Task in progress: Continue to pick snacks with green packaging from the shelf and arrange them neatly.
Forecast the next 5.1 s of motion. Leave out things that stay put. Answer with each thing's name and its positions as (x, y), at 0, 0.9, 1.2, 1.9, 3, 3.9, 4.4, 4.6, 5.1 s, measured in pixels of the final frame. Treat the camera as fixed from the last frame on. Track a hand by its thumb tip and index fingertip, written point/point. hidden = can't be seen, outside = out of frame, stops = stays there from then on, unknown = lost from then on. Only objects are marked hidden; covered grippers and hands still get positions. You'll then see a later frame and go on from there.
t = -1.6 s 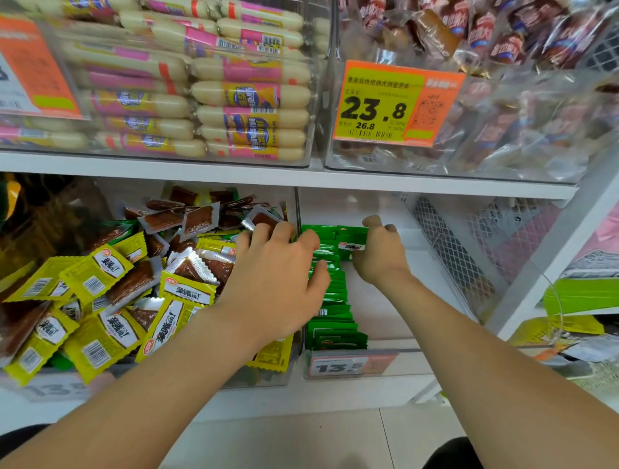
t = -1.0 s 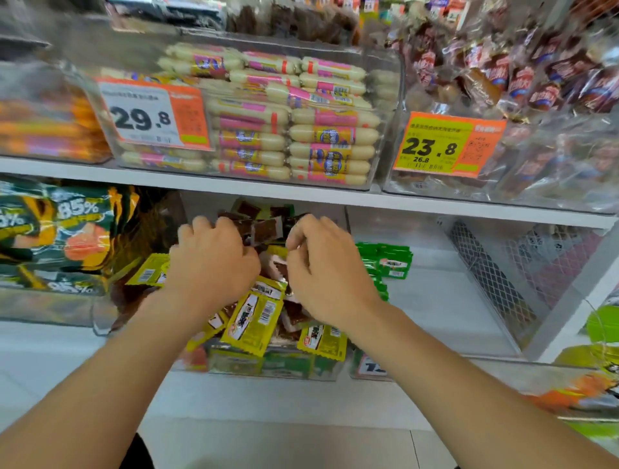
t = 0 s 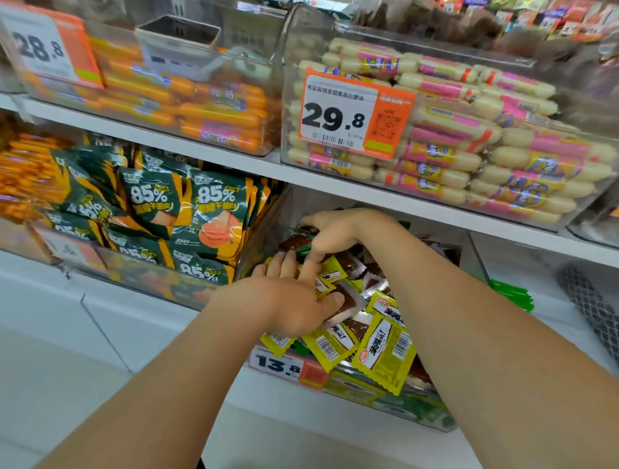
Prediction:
stack of green snack packets: (306, 235) (307, 230) (326, 229) (413, 271) (421, 285) (449, 266) (428, 267) (412, 266) (413, 255)
left hand: (340, 291)/(317, 251) (337, 289)/(324, 258) (335, 273)/(323, 251) (404, 279)/(403, 233) (379, 282)/(396, 269) (391, 248)/(383, 220) (415, 265)/(393, 230) (390, 262)/(386, 227) (390, 255)/(402, 230)
right hand: (311, 258)/(300, 218) (304, 241)/(293, 231) (332, 238)/(320, 218) (415, 274)/(405, 244) (419, 302)/(417, 266) (441, 273)/(454, 263) (414, 302)/(424, 266) (430, 299)/(420, 260) (424, 249)/(432, 220)

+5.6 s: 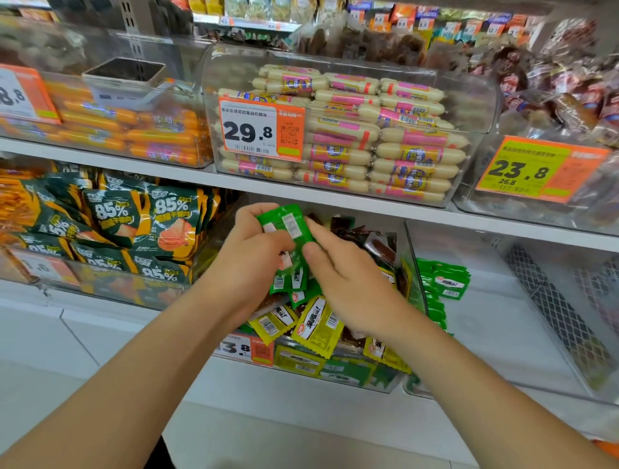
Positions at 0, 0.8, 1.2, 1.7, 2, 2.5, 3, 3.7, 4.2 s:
stack of green snack packets: (288, 242) (302, 240) (332, 241) (440, 263) (472, 297) (448, 292) (446, 290) (455, 296) (455, 296)
left hand: (288, 244)/(283, 213) (260, 252)/(263, 209) (329, 250)/(335, 212) (422, 243)/(414, 240) (439, 290)/(436, 274) (432, 292)/(422, 284) (437, 290)/(426, 283) (372, 344)/(339, 281) (295, 296)/(307, 272)
right hand: (309, 244)/(295, 223) (313, 242)/(315, 224) (329, 269)/(324, 219) (435, 285)/(438, 243) (486, 319)/(481, 283) (465, 310)/(461, 280) (446, 298)/(463, 280) (377, 340)/(370, 300) (346, 345)/(323, 266)

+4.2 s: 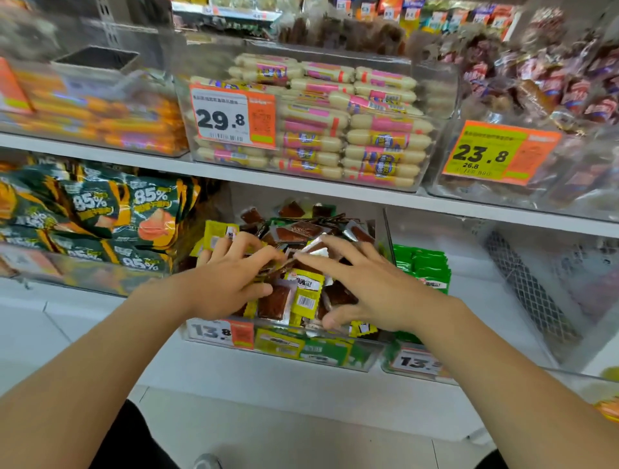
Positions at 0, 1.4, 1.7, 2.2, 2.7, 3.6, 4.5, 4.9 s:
small bunch of green snack packets: hidden hidden (252, 257) (244, 257) (237, 258) (246, 242) (244, 243) (216, 218)
left hand: (274, 282)/(286, 258) (249, 256)/(252, 256) (248, 231)/(249, 241) (197, 233)/(197, 214) (246, 272)/(223, 258) (242, 243)/(240, 230) (230, 241)/(235, 226) (206, 214)/(213, 210)
right hand: (322, 326)/(299, 251) (309, 243)/(300, 235) (331, 270)/(311, 260) (276, 254)/(259, 240) (260, 258)/(260, 254) (264, 237)/(276, 223) (314, 268)/(284, 240) (264, 310)/(246, 286)

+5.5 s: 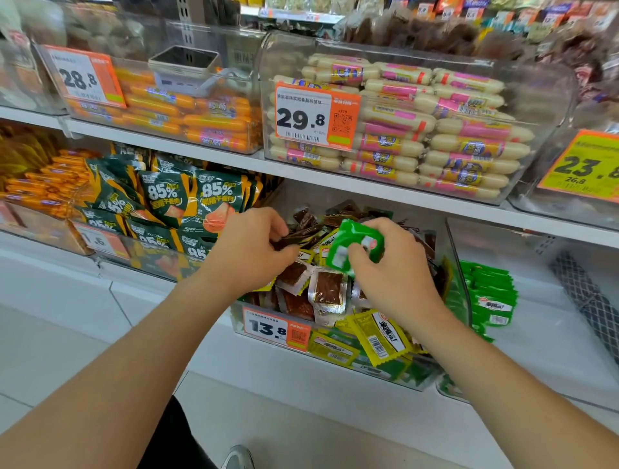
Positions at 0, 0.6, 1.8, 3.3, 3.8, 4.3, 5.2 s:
small bunch of green snack packets: (354, 247) (364, 319) (446, 266) (408, 293) (512, 285) (495, 316) (503, 316)
left hand: (300, 246)/(284, 234) (287, 232)/(294, 221) (377, 341)/(360, 333) (392, 261)/(390, 258) (467, 255)/(478, 264) (471, 298)/(472, 287) (413, 267)/(421, 248)
right hand: (350, 246)/(349, 235) (366, 315)/(335, 309) (445, 267)/(434, 241) (415, 296)/(404, 243) (514, 288)/(511, 264) (521, 333)/(512, 312) (508, 283)/(493, 273)

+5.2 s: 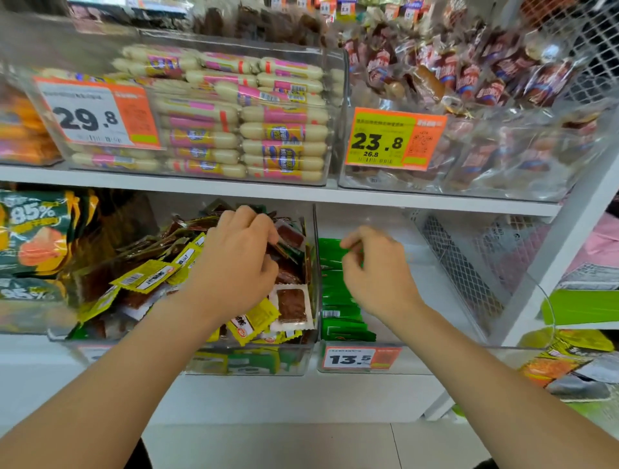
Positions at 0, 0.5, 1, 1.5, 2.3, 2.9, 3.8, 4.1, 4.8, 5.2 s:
handful of green snack packets: hidden hidden hidden hidden (243, 254) (252, 241) (256, 237) (250, 240) (228, 257) (272, 244)
green snack packet: hidden hidden hidden hidden hidden (198, 263) (197, 279) (199, 259) (212, 243) hidden
left hand: (267, 258)/(273, 238) (229, 263)/(229, 241) (207, 279)/(221, 210) (219, 234)/(232, 214) (205, 234)/(189, 229) (210, 277)/(182, 259) (200, 258)/(210, 247) (187, 238)/(191, 257) (199, 259)/(221, 244) (206, 254)/(222, 218)
right hand: (355, 254)/(342, 248) (249, 240)/(273, 217) (219, 272)/(208, 251) (259, 266)/(271, 256) (225, 242)/(239, 235) (254, 244)/(250, 229) (256, 243)/(251, 234) (249, 244)/(244, 236) (223, 271)/(218, 218) (275, 257)/(270, 229)

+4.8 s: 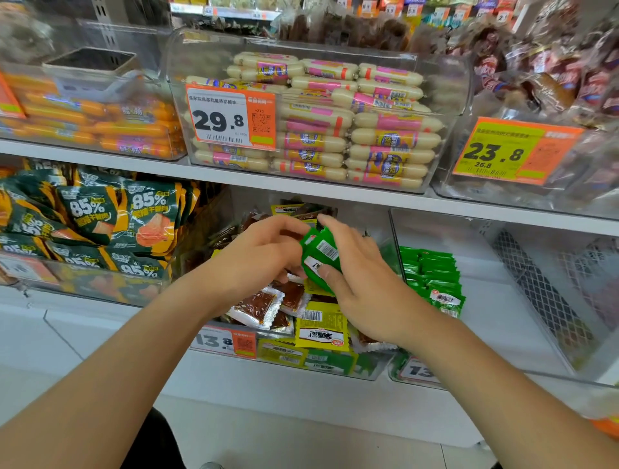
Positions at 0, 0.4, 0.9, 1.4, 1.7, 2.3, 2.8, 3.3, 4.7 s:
handful of green snack packets: (323, 256) (361, 248) (366, 238) (352, 250) (385, 236) (391, 238) (399, 231) (377, 260) (477, 291)
green snack packet: hidden hidden (299, 228) (332, 236) hidden hidden hidden hidden hidden
green snack packet: hidden (331, 255) (331, 255) (340, 254) (345, 254) (341, 260) (331, 243) (338, 273) hidden
left hand: (296, 255)/(315, 244) (291, 251)/(307, 218) (290, 216)/(288, 235) (319, 245)/(345, 227) (330, 256)/(350, 237) (337, 250)/(343, 249) (320, 226)/(317, 225) (335, 255)/(349, 245) (421, 285)/(429, 264)
right hand: (318, 270)/(317, 218) (363, 261)/(360, 233) (364, 244)/(367, 225) (352, 248)/(346, 232) (387, 257)/(392, 219) (395, 249)/(400, 220) (397, 234)/(396, 213) (373, 250)/(357, 244) (483, 303)/(485, 277)

